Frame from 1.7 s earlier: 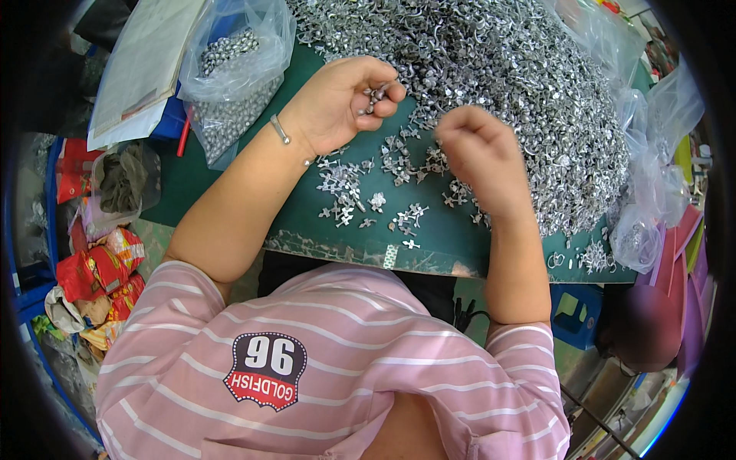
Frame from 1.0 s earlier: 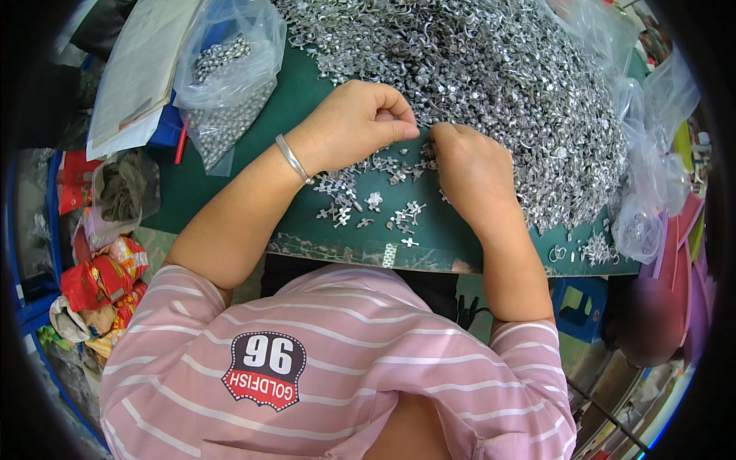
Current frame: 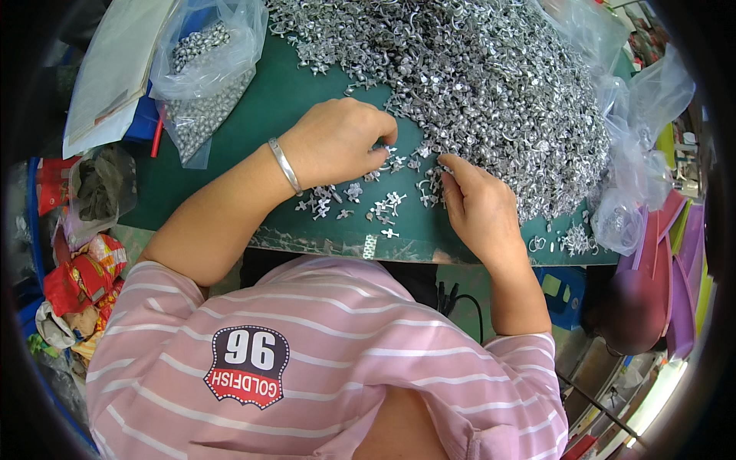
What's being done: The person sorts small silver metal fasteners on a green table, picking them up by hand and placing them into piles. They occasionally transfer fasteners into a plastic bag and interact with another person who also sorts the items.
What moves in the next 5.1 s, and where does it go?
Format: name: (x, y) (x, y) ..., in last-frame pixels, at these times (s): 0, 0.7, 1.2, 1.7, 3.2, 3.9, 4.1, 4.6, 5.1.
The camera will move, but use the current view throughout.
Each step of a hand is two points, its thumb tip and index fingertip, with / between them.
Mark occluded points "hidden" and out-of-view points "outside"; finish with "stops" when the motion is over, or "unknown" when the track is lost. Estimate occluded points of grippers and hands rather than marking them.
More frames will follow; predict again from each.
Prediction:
left hand: (380, 153)/(379, 145) (377, 157)/(376, 149) (385, 144)/(376, 132) (415, 171)/(410, 163) (420, 190)/(423, 185) (416, 183)/(419, 177) (427, 195)/(433, 191) (433, 180)/(431, 174) (420, 118)/(425, 124)
right hand: (442, 179)/(441, 166) (439, 163)/(438, 151) (443, 165)/(446, 159) (441, 166)/(443, 156) (484, 188)/(483, 186) (474, 196)/(475, 188) (481, 197)/(479, 192) (482, 218)/(486, 213) (488, 219)/(486, 216)

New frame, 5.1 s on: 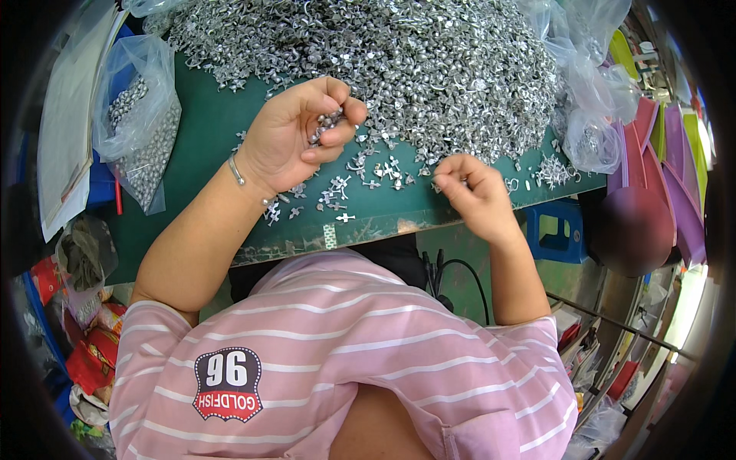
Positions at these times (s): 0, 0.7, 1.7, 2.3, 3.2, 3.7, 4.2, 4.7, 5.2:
handful of silver metal beads: (325, 127) (316, 122) (333, 131) (314, 137) hidden hidden hidden hidden hidden
left hand: (332, 98)/(339, 102) (337, 100)/(336, 104) (353, 110)/(367, 112) (322, 84)/(335, 104) (119, 54)/(120, 42) (295, 186)/(298, 166) (292, 158)/(296, 148) (305, 174)/(306, 166) (279, 143)/(278, 132)
right hand: (446, 176)/(443, 173) (432, 157)/(433, 154) (393, 167)/(393, 157) (328, 131)/(308, 112) (341, 162)/(336, 155) (377, 149)/(374, 142) (374, 143)/(374, 138) (373, 171)/(377, 165) (393, 44)/(377, 39)

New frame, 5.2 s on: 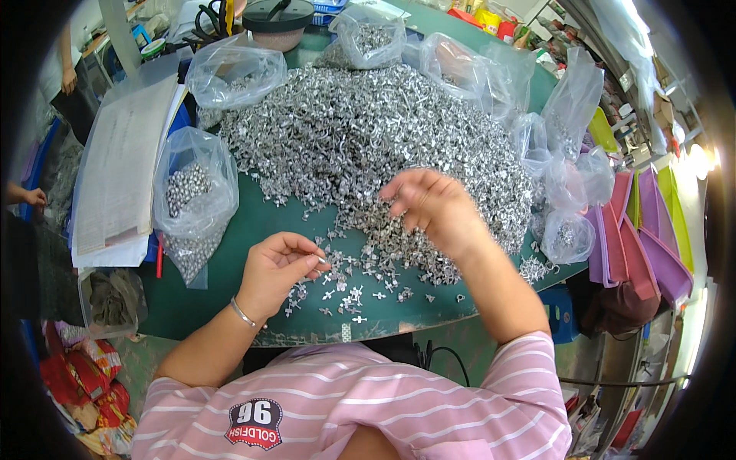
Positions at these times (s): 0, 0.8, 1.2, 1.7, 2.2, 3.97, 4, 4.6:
small silver metal pin: (323, 261) (333, 246) (353, 241) (337, 242) (321, 244) hidden hidden hidden
left hand: (313, 256)/(313, 247) (309, 243)/(309, 234) (288, 228)/(287, 219) (319, 251)/(317, 245) (311, 245)/(308, 244) unknown
right hand: (404, 188)/(393, 183) (335, 253)/(332, 243) (353, 249)/(350, 236) (328, 253)/(324, 247) (337, 246)/(334, 244) (333, 250)/(329, 249) stops

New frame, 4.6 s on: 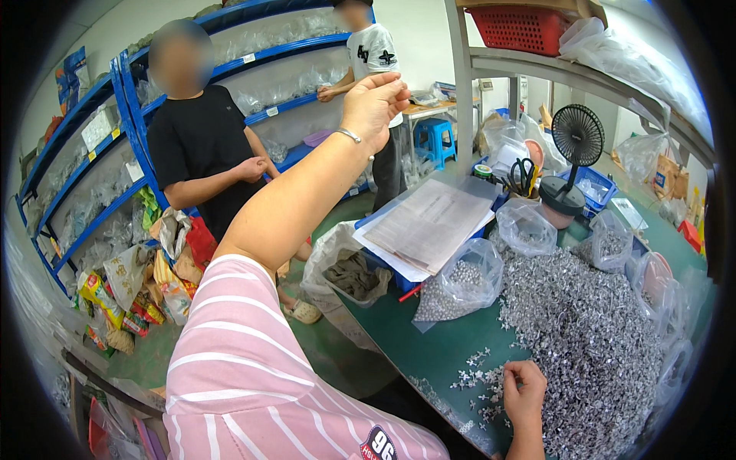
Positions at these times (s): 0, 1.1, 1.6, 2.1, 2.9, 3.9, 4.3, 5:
small silver metal fastener: hidden hidden hidden hidden hidden hidden (524, 395) (537, 386)
left hand: (400, 81)/(396, 76) (355, 77)/(333, 63) (412, 167)/(417, 166) (398, 177)/(404, 176) (318, 217)/(317, 222) (459, 385)/(472, 374) (454, 392)/(470, 378) (453, 392)/(467, 380)
right hand: (510, 372)/(509, 369) (506, 375)/(506, 372) (506, 375)/(505, 371) (506, 376)/(506, 372) (535, 378)/(534, 374) (493, 397)/(497, 392) (525, 397)/(528, 393) (543, 388)/(544, 383)

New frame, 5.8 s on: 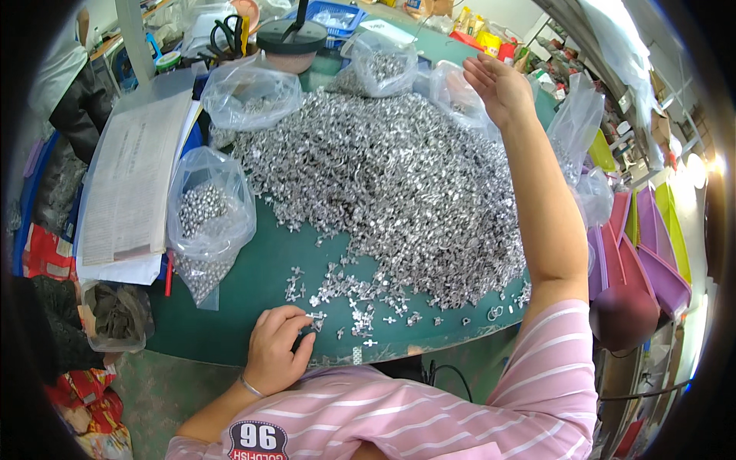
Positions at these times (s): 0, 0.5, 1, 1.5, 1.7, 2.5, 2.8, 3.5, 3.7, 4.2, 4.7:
handful of silver metal fasteners: hidden hidden hidden hidden hidden hidden hidden (364, 309) (388, 288) hidden hidden
left hand: (309, 336)/(307, 321) (313, 336)/(314, 321) (310, 335)/(311, 323) (306, 332)/(307, 320) (317, 323)/(322, 312) (316, 276)/(322, 266) (335, 304)/(336, 298) (328, 293)/(328, 286) (329, 296)/(328, 288) (330, 284)/(327, 279) (324, 273)/(319, 267)
right hand: (485, 60)/(477, 56) (353, 353)/(342, 319) (386, 286)/(379, 277) (378, 303)/(378, 296) (380, 304)/(380, 298) (413, 285)/(411, 286) (384, 301)/(390, 301) (373, 308)/(372, 304) (396, 288)/(392, 289) (376, 300)/(379, 302) (345, 273)/(348, 267)

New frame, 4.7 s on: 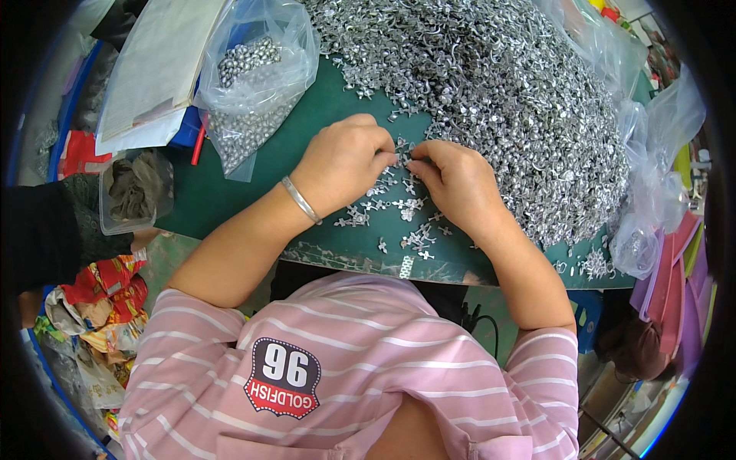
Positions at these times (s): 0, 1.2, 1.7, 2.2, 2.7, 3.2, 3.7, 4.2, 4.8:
small silver metal pieces: hidden hidden (382, 125) (373, 110) (363, 95) hidden hidden hidden hidden
left hand: (389, 158)/(385, 149) (364, 117)/(367, 109) (367, 126)/(364, 131) (362, 106)/(367, 91) (355, 98)/(359, 95) (359, 107)/(369, 98) (361, 111)/(371, 107) (376, 117)/(372, 110) (368, 145)/(364, 135)
right hand: (414, 164)/(419, 157) (445, 111)/(435, 112) (427, 122)/(422, 116) (404, 112)/(401, 108) (406, 152)/(415, 149) (410, 96)/(409, 77) (417, 125)/(404, 109) (396, 124)/(395, 119) (392, 147)/(392, 139)

